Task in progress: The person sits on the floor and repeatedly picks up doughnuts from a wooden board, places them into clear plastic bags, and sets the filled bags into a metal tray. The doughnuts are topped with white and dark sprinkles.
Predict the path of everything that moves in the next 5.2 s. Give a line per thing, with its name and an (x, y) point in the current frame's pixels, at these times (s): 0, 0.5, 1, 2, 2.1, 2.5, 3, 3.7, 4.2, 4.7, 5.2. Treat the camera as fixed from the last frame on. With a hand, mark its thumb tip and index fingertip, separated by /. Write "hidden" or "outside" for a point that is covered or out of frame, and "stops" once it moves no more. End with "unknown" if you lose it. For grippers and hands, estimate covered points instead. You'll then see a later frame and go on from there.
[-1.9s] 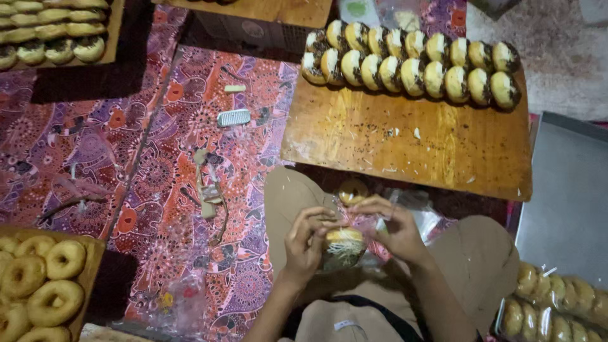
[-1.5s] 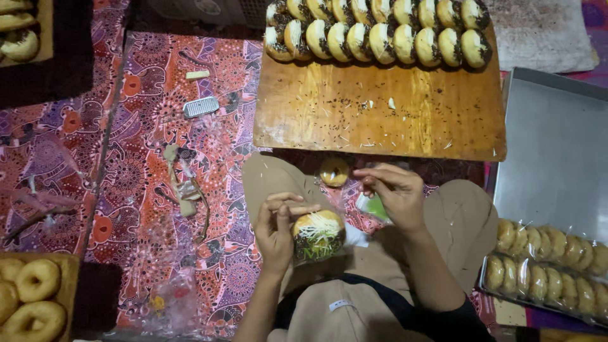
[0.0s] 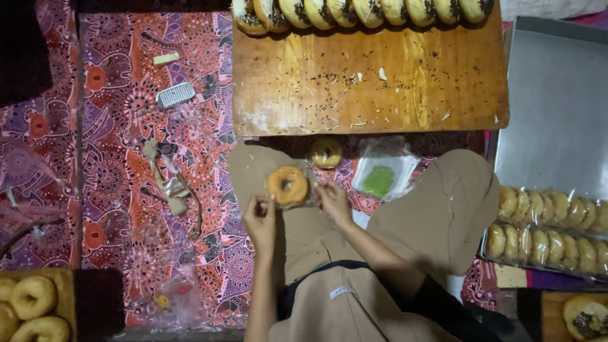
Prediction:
bagged sprinkle doughnut: (288, 185) (332, 165) (577, 190) hidden hidden hidden hidden hidden hidden hidden hidden
bagged sprinkle doughnut: (327, 153) (344, 158) (586, 193) hidden hidden hidden hidden hidden hidden hidden hidden
doughnut with white and dark sprinkles: (477, 9) (477, 9) (477, 9) (477, 9) (477, 9) (477, 9) (477, 9) (477, 9) (477, 9) (481, 4) (465, 83)
clear plastic bag with green logo: hidden hidden hidden hidden hidden (375, 182) (414, 159) (352, 155) (294, 154) (281, 178) (307, 174)
left hand: (273, 197)/(271, 203) (327, 155)/(319, 162) (407, 212)/(409, 187) (345, 203)/(348, 198) (350, 205)/(353, 199) (327, 206)/(327, 198) (425, 213)/(427, 192) (329, 139)/(336, 119) (278, 148)/(281, 130) (256, 166)/(262, 154) (283, 157)/(288, 143)
right hand: (314, 187)/(315, 190) (332, 156)/(347, 150) (564, 188)/(604, 180) (517, 176)/(528, 164) (433, 187)/(436, 174) (379, 170)/(381, 168) (399, 179)/(402, 151) (366, 211)/(374, 177) (469, 112)/(471, 100) (466, 12)/outside (447, 117)/(492, 80)

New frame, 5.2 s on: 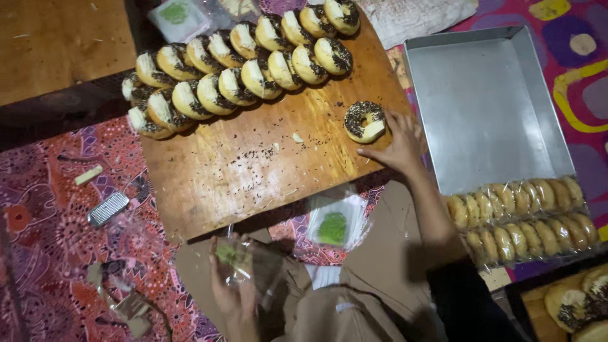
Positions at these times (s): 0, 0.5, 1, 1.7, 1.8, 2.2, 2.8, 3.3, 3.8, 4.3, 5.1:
doughnut with white and dark sprinkles: (365, 122) (297, 249) (287, 262) (257, 254) (250, 261) (282, 280) (278, 341) outside (242, 288) (233, 253) (271, 217)
clear plastic bag with green logo: (242, 261) (238, 226) (242, 239) (252, 253) (246, 259) (283, 280) (280, 341) outside (245, 290) (236, 254) (271, 217)
left hand: (209, 257)/(214, 236) (212, 232)/(226, 208) (219, 235)/(223, 218) (246, 249)/(276, 205) (241, 255)/(261, 207) (257, 264)/(236, 242) outside outside (209, 252)/(211, 255) (221, 264)/(218, 269) (329, 229)/(308, 215)
right hand: (362, 155)/(387, 113) (313, 266)/(324, 219) (306, 268)/(312, 228) (277, 265)/(282, 216) (290, 269)/(281, 228) (301, 262)/(297, 254) (301, 335)/(292, 321) (336, 223)/(332, 211) (250, 228)/(252, 237) (305, 221)/(310, 220) (331, 203)/(330, 203)

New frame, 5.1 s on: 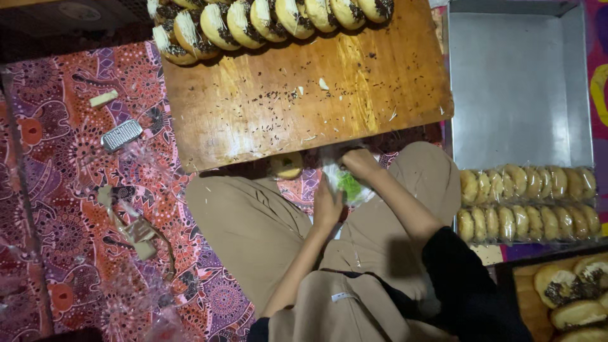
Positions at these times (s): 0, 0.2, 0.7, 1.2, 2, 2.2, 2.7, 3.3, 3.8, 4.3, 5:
doughnut with white and dark sprinkles: (376, 8) (376, 8) (376, 8) outside (400, 90) (340, 162) (277, 195) (304, 240) (301, 261) (261, 270) (247, 199)
clear plastic bag with green logo: (348, 183) (346, 187) (324, 157) (247, 160) (254, 167) (252, 168) (268, 210) (304, 260) (295, 294) (256, 287) (249, 200)
left hand: (340, 191)/(322, 175) (332, 177)/(312, 168) (297, 160)/(301, 143) (212, 172)/(220, 169) (220, 161)/(228, 158) (222, 164)/(237, 155) (258, 196)/(265, 154) (271, 221)/(264, 192) (295, 255)/(286, 256) (231, 231)/(227, 229) (230, 211)/(230, 216)
right hand: (346, 168)/(344, 167) (348, 177)/(345, 174) (314, 195)/(306, 161) outside (381, 107)/(418, 88) (339, 182)/(361, 142) (292, 209)/(300, 157) (309, 231)/(299, 224) (309, 260)/(301, 247) (335, 191)/(326, 167) (288, 196)/(290, 195)

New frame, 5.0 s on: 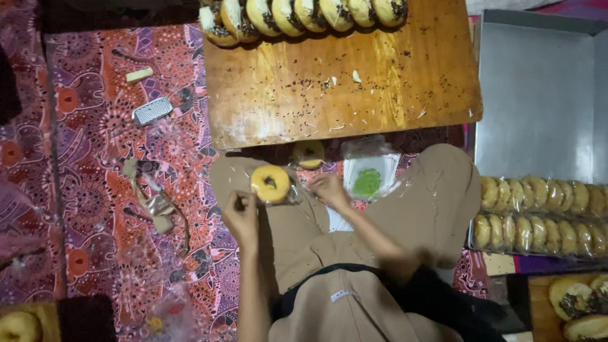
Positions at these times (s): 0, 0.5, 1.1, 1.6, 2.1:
doughnut with white and dark sprinkles: (271, 183) (305, 159) (310, 152) stops
doughnut with white and dark sprinkles: (390, 9) (390, 9) (390, 9) outside (403, 86)
clear plastic bag with green logo: (274, 184) (305, 159) (310, 152) stops
clear plastic bag with green logo: (367, 180) (366, 179) (360, 134) (276, 152) (266, 161)
left hand: (252, 194)/(251, 198) (316, 165)/(308, 153) (334, 135)/(335, 117) (245, 146)/(251, 144) (235, 155)/(240, 152)
right hand: (307, 186)/(309, 186) (369, 170)/(372, 167) (345, 192)/(339, 140) (382, 1)/outside (394, 115)/(439, 75)

